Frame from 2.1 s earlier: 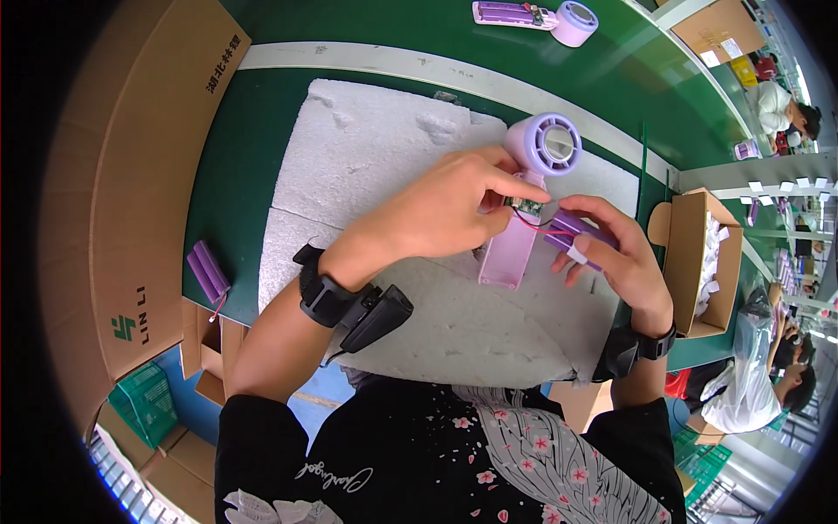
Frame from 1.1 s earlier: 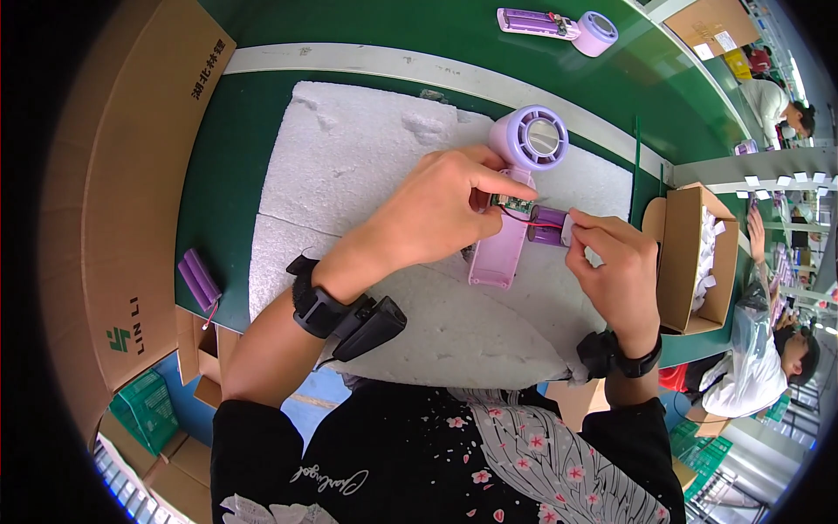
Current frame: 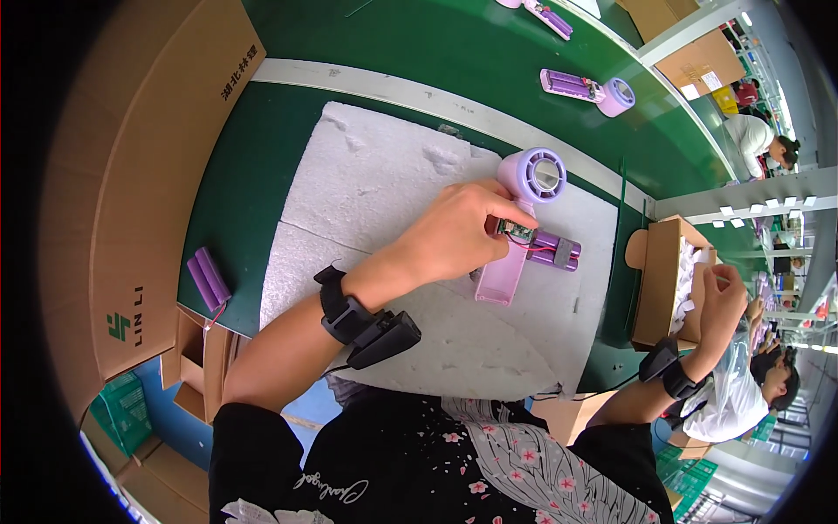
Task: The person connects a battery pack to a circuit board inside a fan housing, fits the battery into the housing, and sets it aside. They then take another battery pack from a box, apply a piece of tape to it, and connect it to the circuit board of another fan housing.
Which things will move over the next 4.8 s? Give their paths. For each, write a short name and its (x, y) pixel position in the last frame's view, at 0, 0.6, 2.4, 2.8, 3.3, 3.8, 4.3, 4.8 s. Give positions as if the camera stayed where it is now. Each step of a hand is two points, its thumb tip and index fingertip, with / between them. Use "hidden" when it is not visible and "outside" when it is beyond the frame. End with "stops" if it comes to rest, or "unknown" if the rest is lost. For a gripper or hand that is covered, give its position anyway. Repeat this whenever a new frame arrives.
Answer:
purple battery pack: (554, 250) (545, 293) (502, 279) (507, 274) (510, 269) (510, 268) stops
left hand: (493, 245)/(527, 226) (489, 234)/(527, 219) (497, 234)/(530, 219) (500, 233)/(530, 219) (503, 227)/(525, 219) (502, 226)/(526, 219) (499, 234)/(526, 217) (498, 267)/(527, 220)
right hand: (697, 265)/(701, 262) (538, 297)/(536, 234) (499, 320)/(504, 255) (504, 312)/(515, 257) (510, 309)/(516, 258) (500, 310)/(513, 259) (505, 305)/(519, 272) (498, 298)/(524, 234)

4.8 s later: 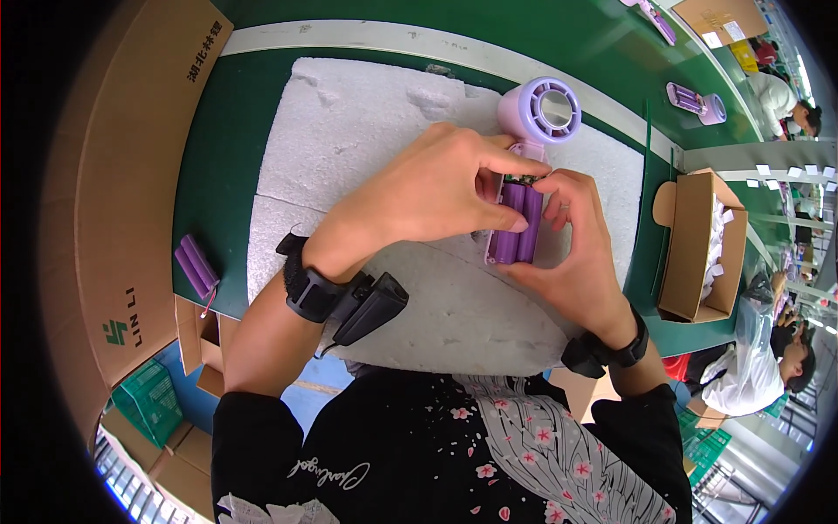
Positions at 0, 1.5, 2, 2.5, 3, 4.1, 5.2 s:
lilac handheld fan housing: (529, 164) (549, 149) (794, 65) stops
purple battery pack: (516, 224) (524, 228) (797, 96) stops
purple battery pack: (195, 265) (195, 265) (195, 265) (214, 249) (580, 197) (565, 209) (560, 215)
left hand: (509, 226)/(541, 171) (517, 206)/(548, 154) (415, 97)/(408, 61) (251, 236)/(220, 207) unknown
right hand: (511, 261)/(538, 187) (524, 241)/(542, 178) (552, 202)/(553, 196) (553, 197)/(550, 190) (577, 182)/(551, 163) (554, 195)/(531, 174) (550, 218)/(528, 193)

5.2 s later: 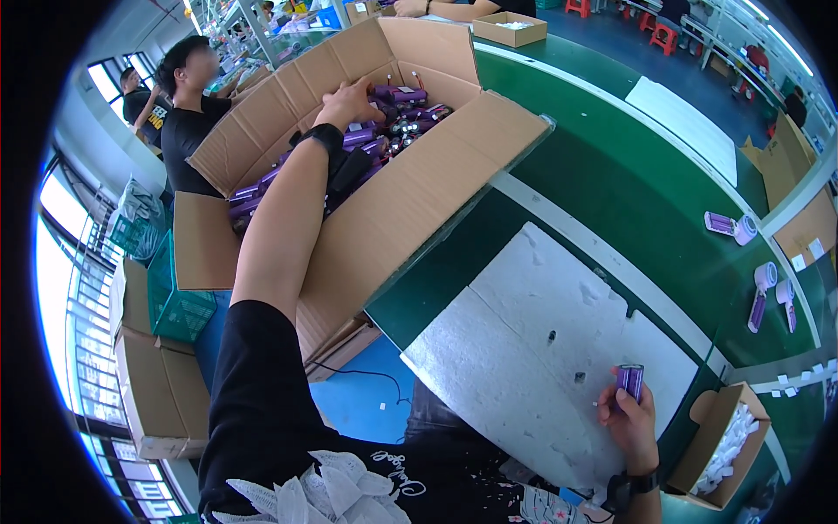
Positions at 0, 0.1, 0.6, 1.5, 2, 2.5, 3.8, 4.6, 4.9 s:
left hand: (382, 122)/(370, 87) (380, 123)/(374, 81) (376, 120)/(402, 84) (385, 111)/(399, 79) (383, 110)/(398, 78) (384, 112)/(397, 82) (381, 107)/(399, 83) stops

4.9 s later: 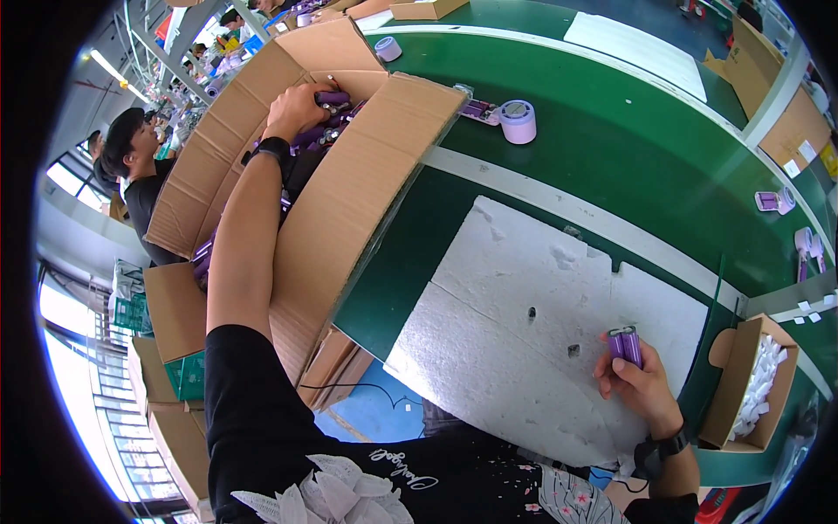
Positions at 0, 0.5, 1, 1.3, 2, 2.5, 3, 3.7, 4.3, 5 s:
purple battery pack: hidden hidden (607, 336) (605, 332) (606, 336) (608, 339) (615, 337) (622, 342) stops
bunch of purple battery packs: (327, 106) (307, 97) (247, 80) (304, 36) (449, 215) (439, 231) (443, 240) stops
left hand: (324, 115)/(330, 91) (311, 99)/(307, 75) (252, 69)/(252, 62) (298, 30)/(310, 9) (456, 213)/(463, 209) (442, 217)/(439, 207) (304, 87)/(304, 85) (325, 140)/(307, 119) (315, 142)/(308, 128) (313, 141)/(306, 117)

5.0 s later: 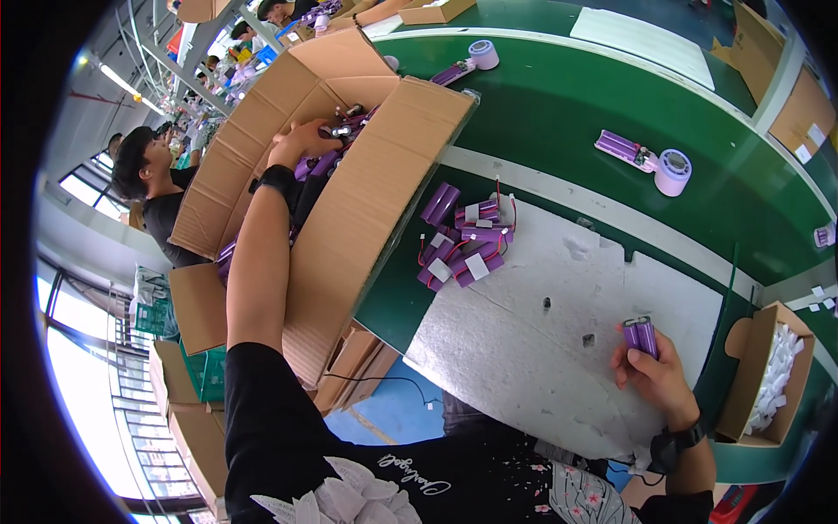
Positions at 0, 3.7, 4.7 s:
bunch of purple battery packs: (325, 138) (331, 136) (261, 52)
left hand: (334, 148)/(326, 124) (339, 146)/(330, 144) (238, 22)/(275, 16)

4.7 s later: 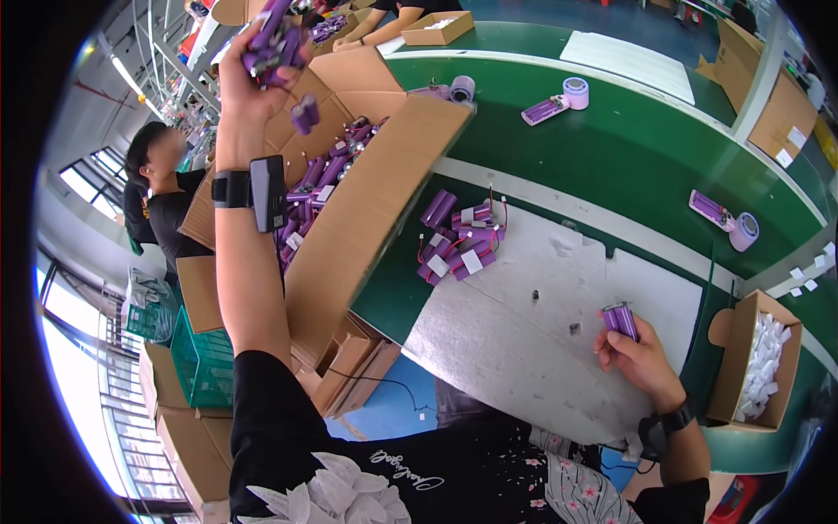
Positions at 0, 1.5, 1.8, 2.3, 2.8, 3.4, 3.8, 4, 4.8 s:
purple battery pack: (619, 324) (615, 325) (619, 323) (622, 329) (610, 341) (666, 309) (651, 313) (649, 324) (637, 354)
bunch of purple battery packs: (278, 55) (499, 243) (497, 234) stops
lilac handheld fan housing: (446, 90) (446, 90) (446, 90) (446, 90) (477, 88) (591, 220) (638, 296) (643, 296) (637, 293)
left hand: (259, 24)/(292, 22) (496, 275)/(512, 206) (479, 381)/(509, 326) (541, 132)/(534, 106) (466, 101)/(469, 83) (587, 217)/(573, 226) (626, 314)/(620, 296) (614, 317)/(623, 296) (610, 338)/(627, 319)
right hand: (612, 335)/(601, 316) (604, 338)/(593, 317) (612, 330)/(596, 314) (643, 307)/(602, 314) (629, 319)/(585, 330) (656, 303)/(638, 300) (628, 314)/(647, 299) (635, 320)/(652, 305) (627, 345)/(634, 326)

